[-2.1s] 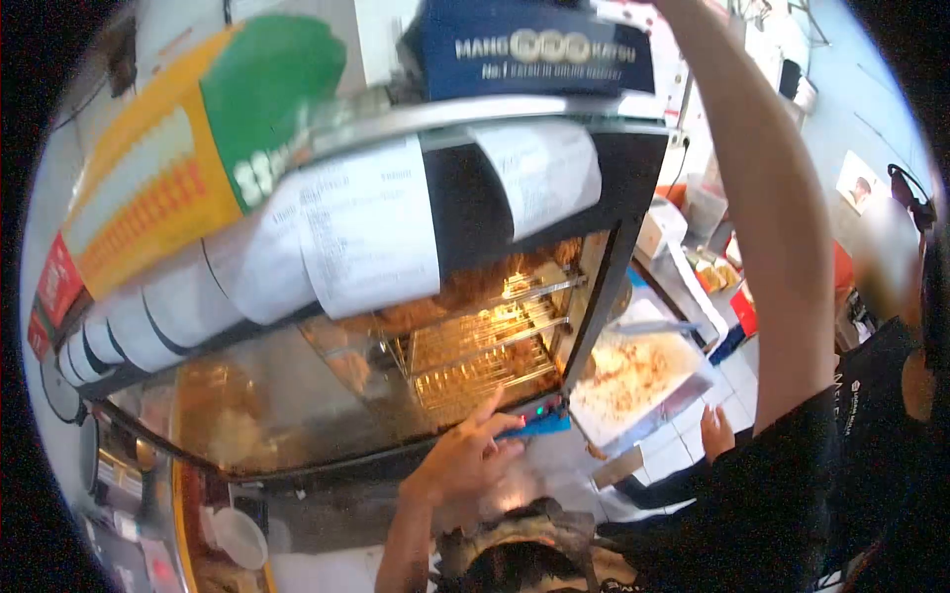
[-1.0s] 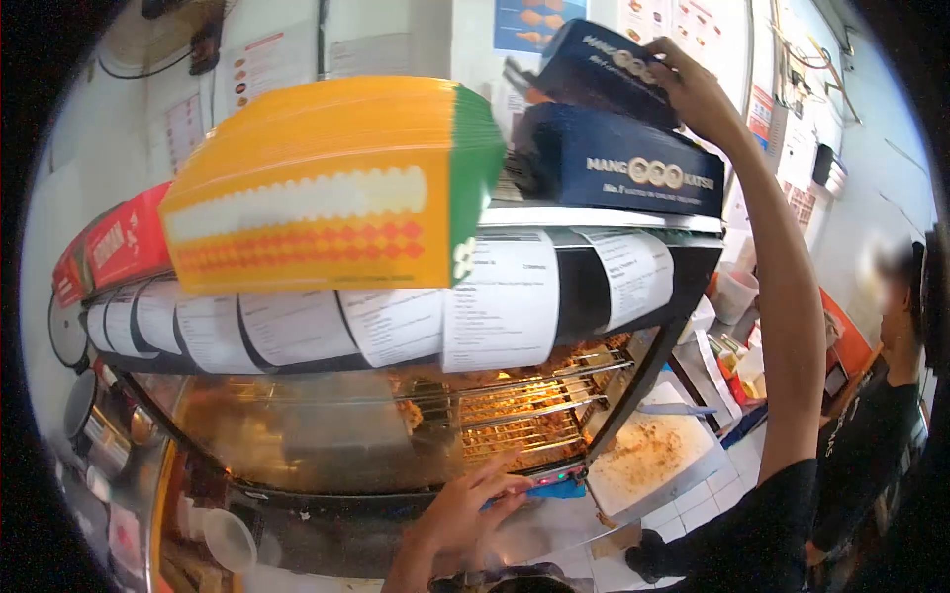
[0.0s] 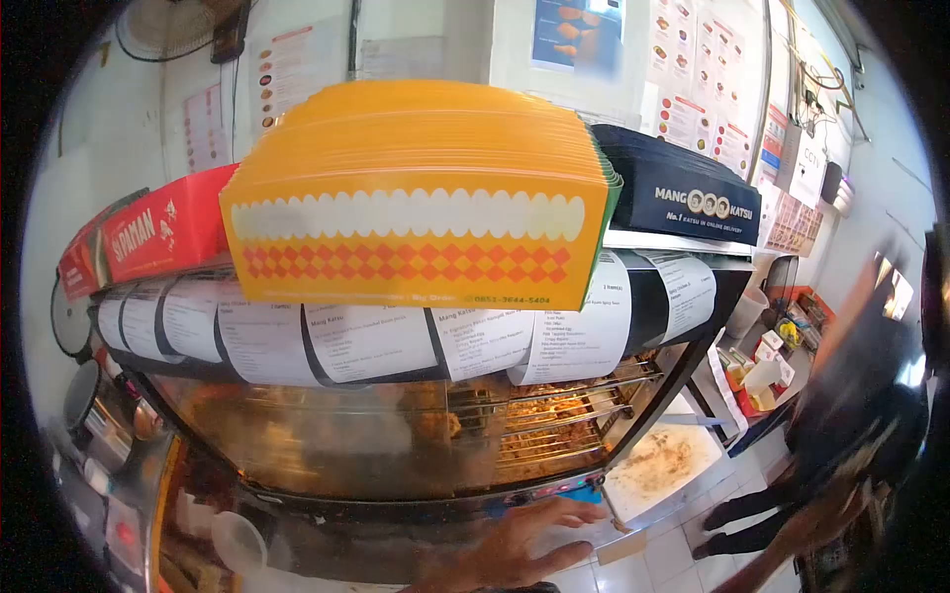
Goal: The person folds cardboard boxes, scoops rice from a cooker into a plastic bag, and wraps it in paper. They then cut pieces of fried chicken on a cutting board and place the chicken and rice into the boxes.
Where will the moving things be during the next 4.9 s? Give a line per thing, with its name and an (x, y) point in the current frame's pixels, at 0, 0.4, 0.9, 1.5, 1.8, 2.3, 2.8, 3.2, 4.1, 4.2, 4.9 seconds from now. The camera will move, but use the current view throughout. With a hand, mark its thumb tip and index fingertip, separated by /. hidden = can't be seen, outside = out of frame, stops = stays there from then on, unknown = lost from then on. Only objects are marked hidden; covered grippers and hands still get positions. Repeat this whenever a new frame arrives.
navy cardboard takeaway box with white inside: (853, 363) (592, 571) outside (446, 591) (447, 586) (476, 580) (525, 589) outside outside outside (522, 588)
left hand: (568, 563)/(594, 513) (583, 563)/(592, 558) outside (366, 584)/(398, 570) (406, 584)/(411, 591) (427, 568)/(431, 562) outside outside (444, 592)/(444, 584) (431, 574)/(436, 570) (449, 584)/(457, 576)
right hand: (836, 489)/(854, 473) outside (570, 592)/(565, 583) (501, 591)/(502, 579) (490, 588)/(488, 587) outside/(518, 582) outside/(548, 590) outside outside outside outside

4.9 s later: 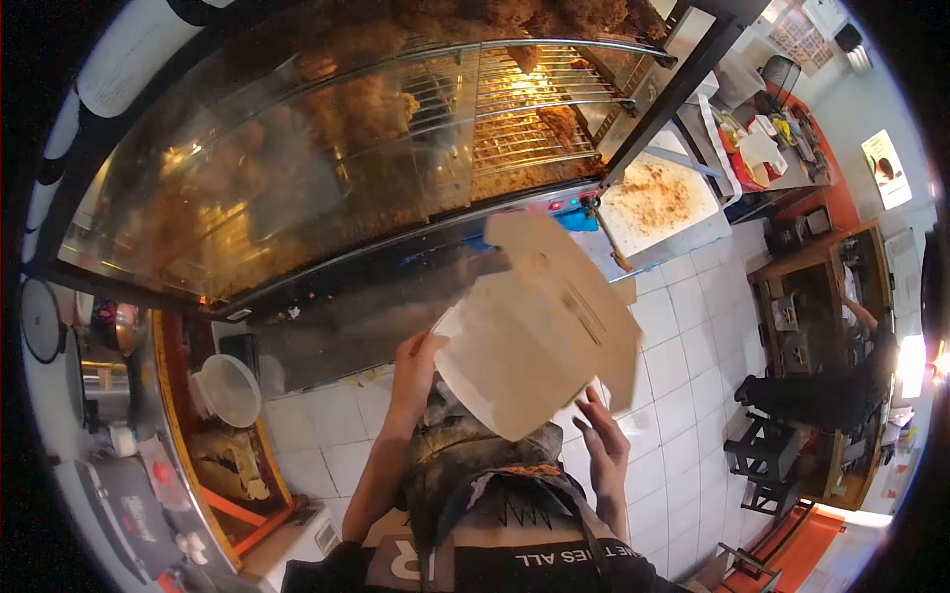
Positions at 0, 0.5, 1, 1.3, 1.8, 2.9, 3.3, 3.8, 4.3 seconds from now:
navy cardboard takeaway box with white inside: (531, 334) (538, 371) (523, 380) (524, 382) (520, 383) (368, 295) (368, 304) stops
left hand: (442, 341)/(449, 329) (465, 353)/(478, 333) (457, 363)/(475, 349) (465, 367)/(485, 352) (456, 358)/(473, 344) (356, 340)/(334, 341) (362, 351)/(338, 355) (383, 375)/(358, 381) (373, 379)/(361, 383)
right hand: (583, 432)/(584, 407) (545, 331)/(544, 313) (538, 347)/(523, 332) (547, 325)/(541, 313) (524, 359)/(509, 343) unknown

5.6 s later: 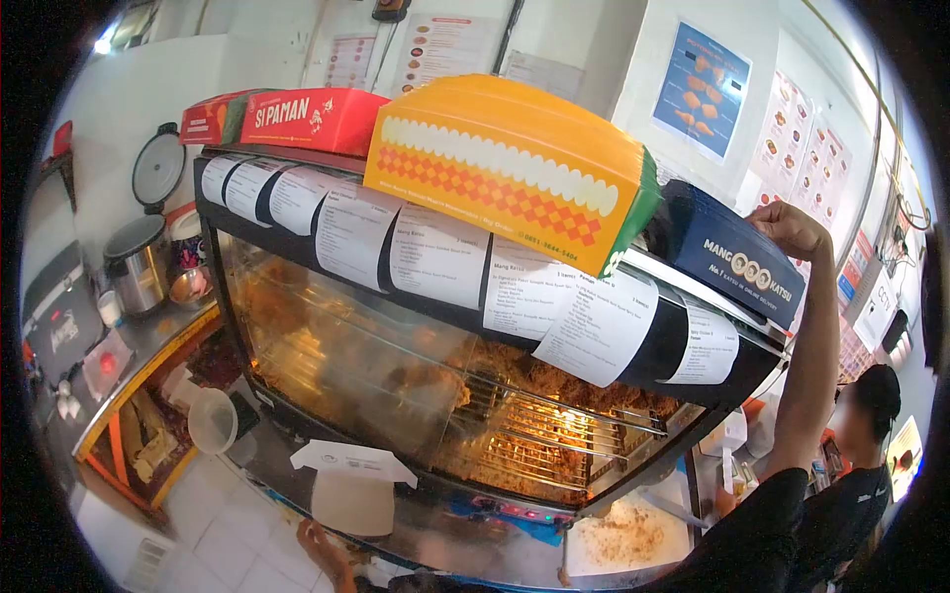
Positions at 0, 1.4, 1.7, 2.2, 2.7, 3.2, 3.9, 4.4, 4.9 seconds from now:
navy cardboard takeaway box with white inside: (730, 237) (730, 236) (730, 235) (742, 162) (899, 423) outside (460, 550) (479, 569) (469, 574)
left hand: (315, 525)/(308, 519) (325, 533)/(319, 528) (327, 535)/(320, 530) (319, 531)/(307, 525) (373, 518)/(362, 499) outside/(499, 592) (406, 545)/(416, 540) (432, 558)/(438, 540) (437, 551)/(428, 541)
right hand: (758, 228)/(742, 231) (752, 236)/(740, 236) (742, 242)/(730, 237) (795, 161)/(790, 163) unknown

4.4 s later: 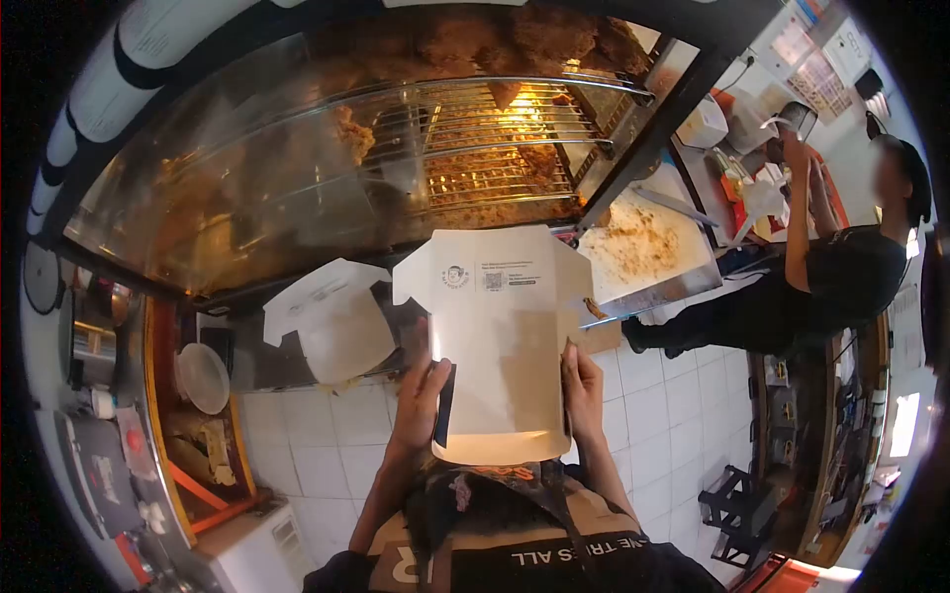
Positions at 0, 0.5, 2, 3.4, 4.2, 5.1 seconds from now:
navy cardboard takeaway box with white inside: (497, 344) (491, 356) (531, 367) (519, 386) (519, 388) (581, 367)
left hand: (438, 360)/(435, 332) (439, 347)/(423, 339) (531, 431)/(520, 406) (516, 416)/(514, 423) (522, 420)/(519, 428) (489, 352)/(501, 333)
right hand: (578, 348)/(556, 337) (548, 352)/(560, 333) (561, 395)/(568, 381) (539, 408)/(543, 393) (544, 420)/(548, 411) (628, 460)/(627, 449)

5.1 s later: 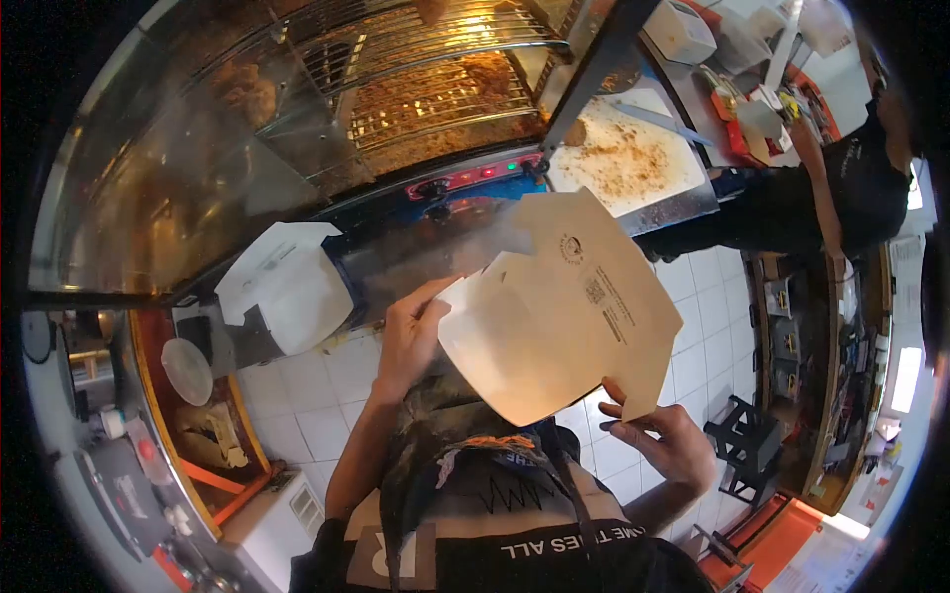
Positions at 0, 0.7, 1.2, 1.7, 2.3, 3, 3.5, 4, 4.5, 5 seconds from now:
navy cardboard takeaway box with white inside: (291, 286) (291, 286) (291, 286) (291, 286) (291, 286) (273, 294) (247, 300) (137, 361) stops
navy cardboard takeaway box with white inside: (549, 314) (562, 328) (548, 337) (538, 336) (479, 276) (370, 252) (206, 316) stops
left hand: (440, 304)/(454, 279) (465, 318)/(489, 300) (469, 326)/(491, 306) (483, 327)/(479, 305) (425, 310)/(409, 290) (345, 327)/(316, 308) (327, 329)/(303, 308) (343, 278)/(313, 257) (403, 182)/(371, 146) unknown
right hand: (613, 424)/(612, 410) (550, 298)/(556, 275) (557, 320)/(533, 298) (543, 326)/(511, 300) (469, 341)/(427, 309) (357, 307)/(354, 274) unknown

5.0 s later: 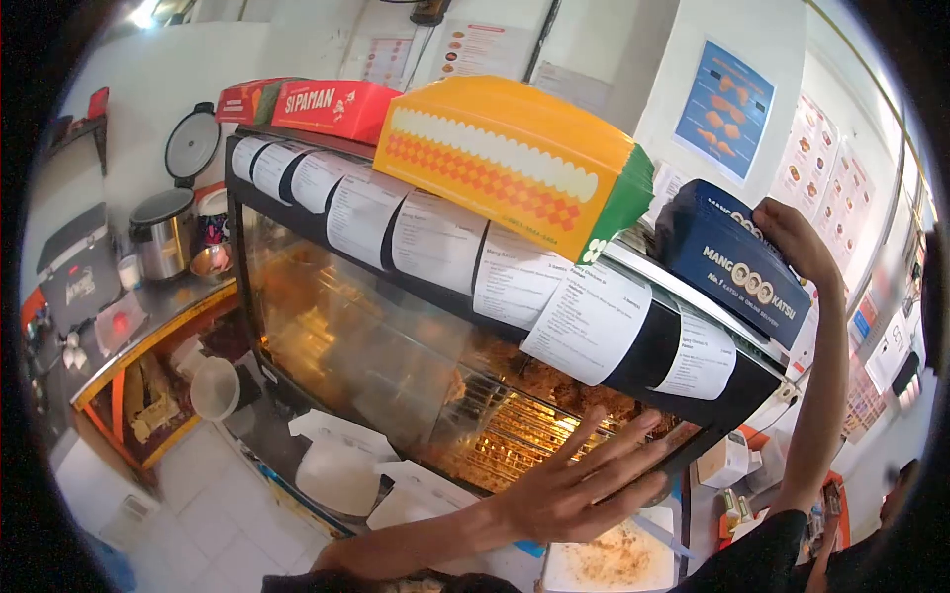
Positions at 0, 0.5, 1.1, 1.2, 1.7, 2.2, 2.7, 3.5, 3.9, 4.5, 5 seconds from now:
long white order receipt: (588, 319) (588, 319) (588, 319) (588, 319) (588, 319) (585, 320) (607, 328) (600, 323) stops
left hand: (623, 497)/(649, 476) (587, 434)/(568, 389) (592, 442)/(574, 388) (583, 441)/(567, 387) (477, 377)/(453, 341) (486, 317)/(459, 290) (474, 317)/(452, 293) (465, 324)/(445, 297) (460, 325)/(444, 298) (415, 338)/(404, 311) (342, 385)/(331, 370)
right hand: (757, 215)/(759, 230) (754, 225)/(757, 241) (755, 230)/(752, 237) (755, 230)/(752, 238) (796, 245)/(803, 224) (619, 304)/(662, 293) (645, 317)/(646, 283) (630, 318)/(652, 289) (636, 329)/(661, 295) (654, 363)/(681, 324) (603, 414)/(620, 373)

